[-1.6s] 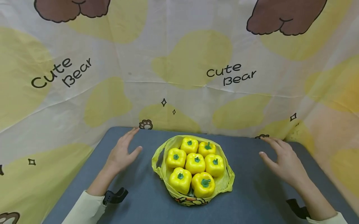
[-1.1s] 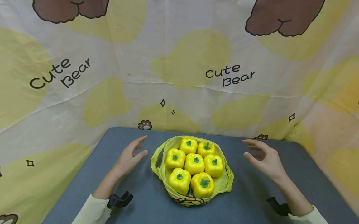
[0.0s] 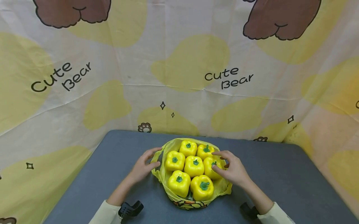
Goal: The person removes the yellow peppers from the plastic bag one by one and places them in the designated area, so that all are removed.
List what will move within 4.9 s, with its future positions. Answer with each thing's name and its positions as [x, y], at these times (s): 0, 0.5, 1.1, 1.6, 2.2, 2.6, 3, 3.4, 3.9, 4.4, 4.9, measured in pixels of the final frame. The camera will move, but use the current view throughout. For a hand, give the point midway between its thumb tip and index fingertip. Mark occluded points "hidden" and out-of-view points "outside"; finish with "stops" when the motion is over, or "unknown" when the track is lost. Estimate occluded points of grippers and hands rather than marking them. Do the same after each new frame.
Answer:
yellow bell pepper: [213, 167] [213, 167] [212, 166] [214, 165] [225, 158] [236, 156] [240, 154] stops
left hand: [159, 156] [163, 161] stops
right hand: [210, 161] [206, 163] [205, 165] [208, 162] [221, 154] [231, 151] [235, 150] [236, 150] [236, 149] [238, 149] [242, 150]

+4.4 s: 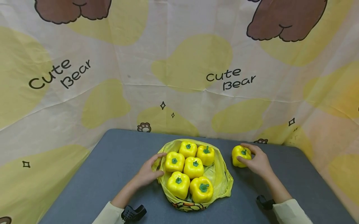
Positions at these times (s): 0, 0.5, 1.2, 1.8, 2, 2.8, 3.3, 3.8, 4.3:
right hand: [238, 151] [242, 152] [233, 160] [215, 171] [209, 176] [197, 187] [195, 189] [195, 190] [197, 187]

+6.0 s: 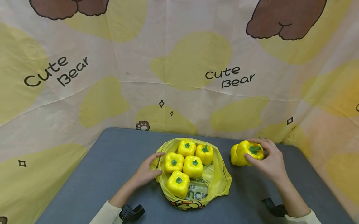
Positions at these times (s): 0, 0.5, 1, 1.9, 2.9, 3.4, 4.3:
yellow bell pepper: [250, 153] [263, 151] [263, 153] [259, 157] stops
right hand: [246, 149] [259, 145] [260, 148] [254, 152] [255, 153] [256, 152] [240, 151]

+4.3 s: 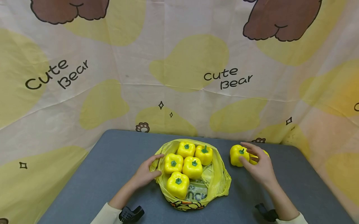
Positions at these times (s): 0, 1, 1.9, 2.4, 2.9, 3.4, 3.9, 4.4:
yellow bell pepper: [192, 168] [192, 168] [192, 168] [192, 167] [193, 166] [197, 166] [205, 163] [222, 155]
right hand: [239, 151] [203, 160] [191, 166] [189, 167] [189, 166] [193, 165] [202, 161] [220, 153]

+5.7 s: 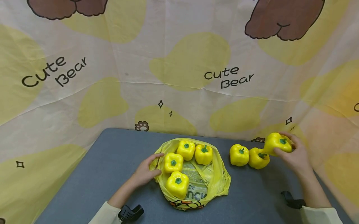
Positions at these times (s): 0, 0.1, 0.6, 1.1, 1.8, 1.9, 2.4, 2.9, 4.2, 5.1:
yellow bell pepper: [278, 144] [282, 146] [284, 153] [280, 159] [279, 162] stops
right hand: [276, 141] [281, 141] [283, 149] [279, 155] [278, 159] [278, 159] [277, 155] [276, 148] [240, 149] [207, 160]

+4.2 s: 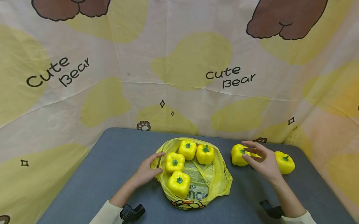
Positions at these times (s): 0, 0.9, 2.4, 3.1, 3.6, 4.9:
yellow bell pepper: [179, 184] [179, 184] [179, 185] [180, 184] [185, 183] [208, 175]
right hand: [242, 149] [208, 160] [177, 180] [179, 180] [184, 178] [208, 172]

